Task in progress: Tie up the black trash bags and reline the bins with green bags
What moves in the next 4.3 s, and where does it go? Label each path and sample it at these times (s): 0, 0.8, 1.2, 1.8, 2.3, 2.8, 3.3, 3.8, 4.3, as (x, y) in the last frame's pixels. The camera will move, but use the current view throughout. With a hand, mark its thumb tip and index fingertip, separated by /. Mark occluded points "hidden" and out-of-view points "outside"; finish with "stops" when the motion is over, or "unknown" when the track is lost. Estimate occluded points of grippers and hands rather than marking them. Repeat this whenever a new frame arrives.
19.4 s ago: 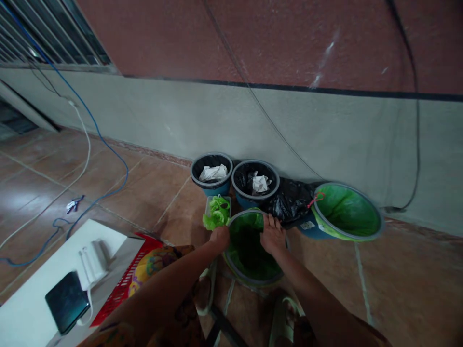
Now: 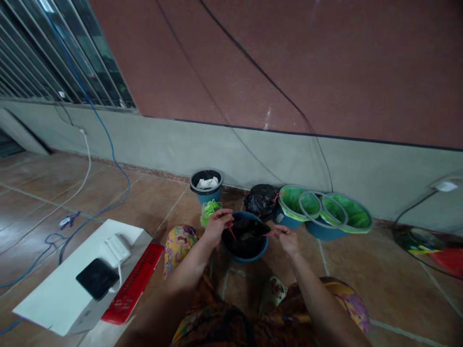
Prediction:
left hand: (234, 215)/(232, 214) (243, 218)/(241, 216) (245, 218)/(244, 216) (242, 215)/(251, 209) (246, 228)/(247, 229) (250, 224)/(246, 230) (253, 227)/(250, 237) unknown

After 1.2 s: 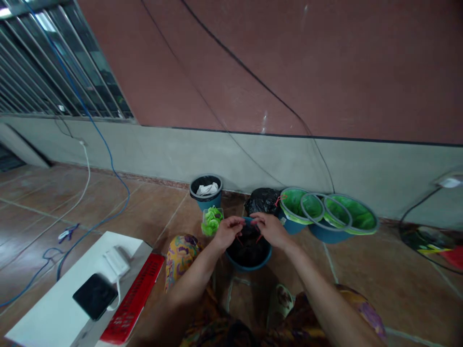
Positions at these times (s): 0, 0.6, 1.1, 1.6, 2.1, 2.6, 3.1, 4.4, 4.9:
left hand: (246, 225)/(246, 222) (244, 222)/(253, 215) (248, 235)/(250, 235) (252, 230)/(248, 236) (256, 233)/(253, 244) unknown
right hand: (253, 223)/(245, 216) (243, 229)/(241, 225) (245, 218)/(247, 229) (249, 224)/(239, 223) (255, 212)/(254, 208) (250, 226)/(246, 234) unknown

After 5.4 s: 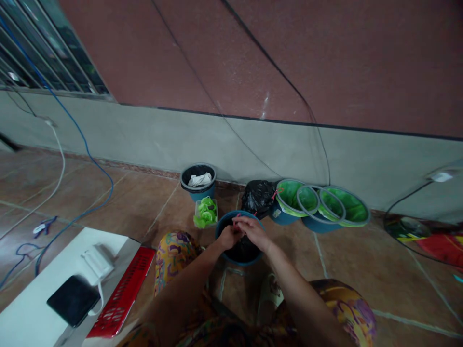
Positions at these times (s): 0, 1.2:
right hand: (240, 224)/(234, 221) (244, 235)/(238, 233)

